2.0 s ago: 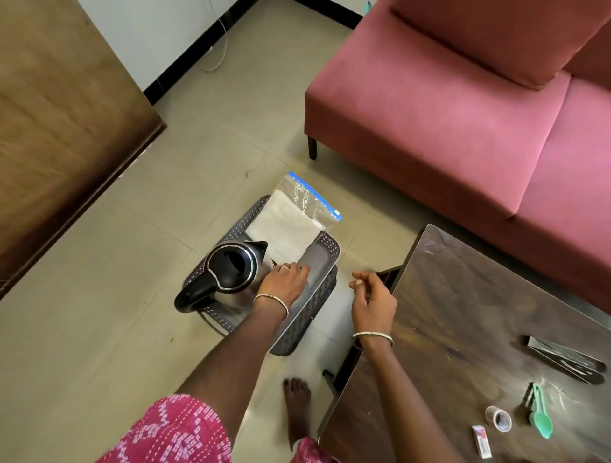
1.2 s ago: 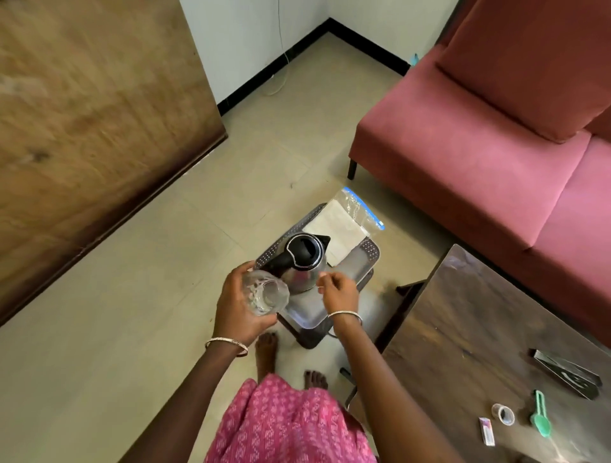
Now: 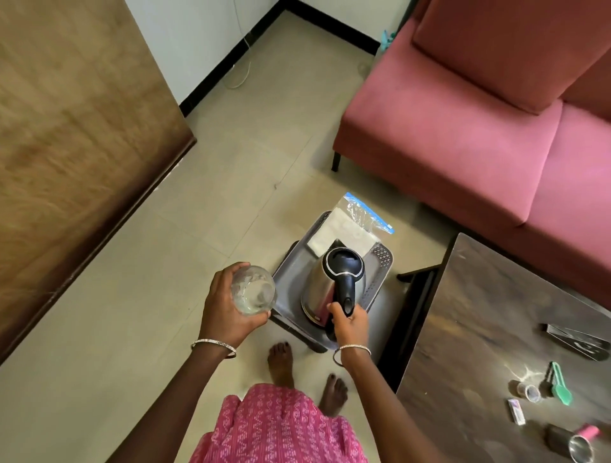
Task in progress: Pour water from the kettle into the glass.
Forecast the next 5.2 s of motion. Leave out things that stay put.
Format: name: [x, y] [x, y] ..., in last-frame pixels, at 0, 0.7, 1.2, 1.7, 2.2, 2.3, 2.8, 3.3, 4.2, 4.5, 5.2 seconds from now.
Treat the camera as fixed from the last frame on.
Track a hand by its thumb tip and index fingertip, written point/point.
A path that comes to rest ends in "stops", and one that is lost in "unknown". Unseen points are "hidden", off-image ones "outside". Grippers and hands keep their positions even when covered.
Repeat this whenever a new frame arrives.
steel electric kettle with black handle: [334, 284] [386, 287] [417, 308] [432, 311] [438, 309] [437, 310] [436, 302] [433, 295] [430, 295] [432, 301] [439, 311]
clear drinking glass: [252, 290] [290, 272] [319, 282] [318, 288] [320, 288] [319, 288] [319, 285] [318, 281] [316, 280] [318, 283] [320, 292]
left hand: [269, 315]/[249, 266] [303, 307]/[289, 250] [331, 317]/[317, 256] [335, 320]/[311, 262] [334, 322]/[314, 263] [335, 321]/[314, 263] [334, 318]/[314, 260] [332, 313]/[312, 256] [331, 313]/[311, 256] [334, 318]/[313, 260] [336, 325]/[314, 267]
right hand: [331, 308]/[336, 314] [419, 311]/[460, 324] [436, 315]/[484, 305] [435, 327]/[498, 300] [433, 322]/[502, 296] [432, 322]/[503, 296] [428, 312]/[498, 288] [425, 304]/[497, 282] [419, 300]/[488, 280] [422, 306]/[493, 286] [427, 320]/[509, 296]

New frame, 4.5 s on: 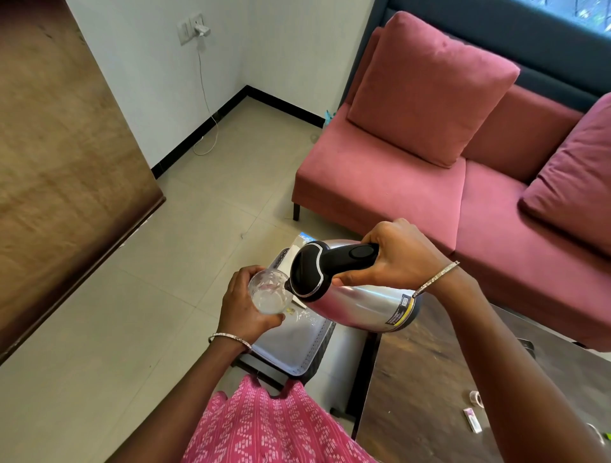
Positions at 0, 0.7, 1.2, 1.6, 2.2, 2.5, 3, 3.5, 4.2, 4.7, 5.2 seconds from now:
steel electric kettle with black handle: [349, 285] [354, 290] [356, 291] [356, 292] [353, 290] [351, 289] [349, 290] [349, 290] [345, 287] [343, 288] [336, 286]
right hand: [334, 280]/[381, 264] [337, 288]/[389, 268] [338, 288]/[391, 268] [339, 292]/[390, 268] [332, 290]/[382, 265] [329, 288]/[380, 263] [325, 289]/[375, 264] [326, 288]/[376, 264] [321, 283]/[371, 260] [317, 285]/[365, 261] [331, 279]/[363, 268]

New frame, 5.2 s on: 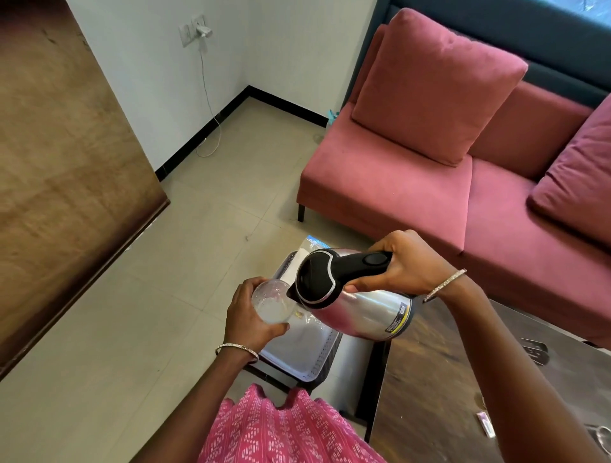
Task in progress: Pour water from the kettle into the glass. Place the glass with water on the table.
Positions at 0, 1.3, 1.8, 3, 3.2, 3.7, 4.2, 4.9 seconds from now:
steel electric kettle with black handle: [350, 293] [285, 300] [287, 319] stops
clear drinking glass: [273, 302] [225, 314] [232, 319] [242, 346] [272, 361] outside outside outside
left hand: [290, 329]/[268, 284] [245, 334]/[218, 295] [252, 342]/[227, 300] [264, 375]/[237, 326] [293, 394]/[270, 339] outside/[457, 447] outside outside
right hand: [348, 288]/[379, 276] [286, 299]/[296, 315] [280, 336]/[285, 341] [269, 351]/[267, 349] [306, 368]/[302, 359] outside/[460, 450] outside outside

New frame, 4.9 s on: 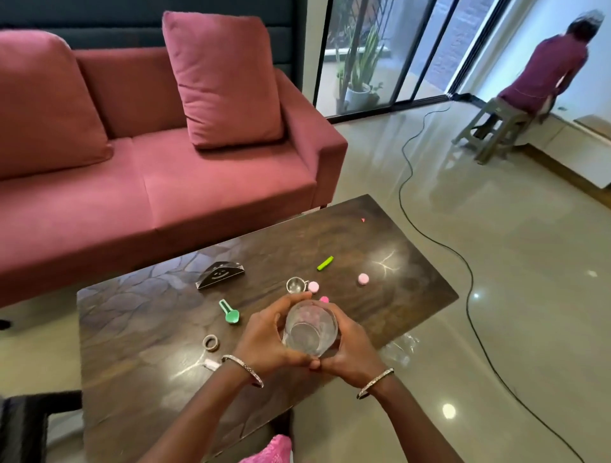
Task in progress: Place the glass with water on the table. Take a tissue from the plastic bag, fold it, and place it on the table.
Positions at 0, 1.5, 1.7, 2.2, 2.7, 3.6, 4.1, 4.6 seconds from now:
clear drinking glass: [309, 329] [281, 242] [279, 245] stops
left hand: [319, 364]/[310, 295] [283, 251]/[271, 237] [281, 254]/[269, 239] [278, 261]/[263, 245] [258, 280]/[258, 276] outside outside outside
right hand: [303, 360]/[313, 303] [277, 248]/[281, 234] [276, 254]/[279, 237] [275, 256]/[279, 238] [300, 258]/[296, 257] [120, 434]/[121, 432] outside outside

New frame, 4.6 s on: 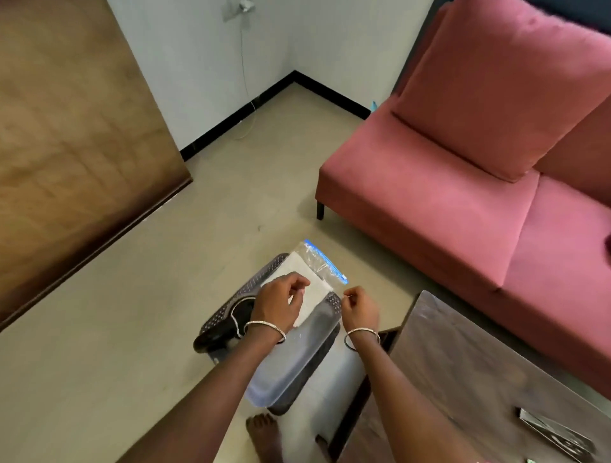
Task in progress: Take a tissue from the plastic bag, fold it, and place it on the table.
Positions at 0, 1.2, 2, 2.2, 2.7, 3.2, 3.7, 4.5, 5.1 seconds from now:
clear blue-zip bag of tissues: [307, 277] [342, 327] outside outside outside outside outside outside outside
left hand: [299, 291]/[308, 285] [359, 332]/[363, 311] outside outside outside outside outside outside outside
right hand: [346, 300]/[345, 297] [365, 318]/[376, 311] outside unknown

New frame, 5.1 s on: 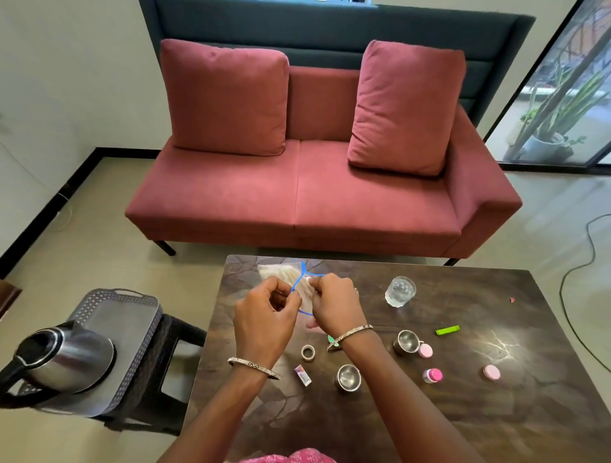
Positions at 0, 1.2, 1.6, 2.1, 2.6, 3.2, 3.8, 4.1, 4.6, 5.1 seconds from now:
clear blue-zip bag of tissues: [300, 294] [284, 307] [294, 321] [271, 337] [275, 332] [282, 371] [255, 380] [249, 368] stops
white paper tissue: hidden [285, 287] [299, 279] [346, 277] [303, 339] [304, 358] [305, 307] [301, 304] [288, 296] [292, 309]
left hand: [295, 292]/[291, 301] [278, 291]/[274, 303] [268, 295]/[267, 307] [257, 304]/[255, 312] [272, 293]/[269, 301] [275, 342]/[271, 348] [242, 357]/[244, 358] [242, 336]/[245, 333] [260, 284]/[272, 292] [262, 295]/[265, 296]
right hand: [322, 295]/[314, 301] [300, 290]/[302, 293] [327, 264]/[331, 257] [339, 284]/[332, 280] [286, 319]/[299, 333] [291, 315]/[293, 338] [305, 308]/[315, 278] [301, 303]/[304, 291] [287, 292]/[290, 293] [302, 296]/[305, 297]

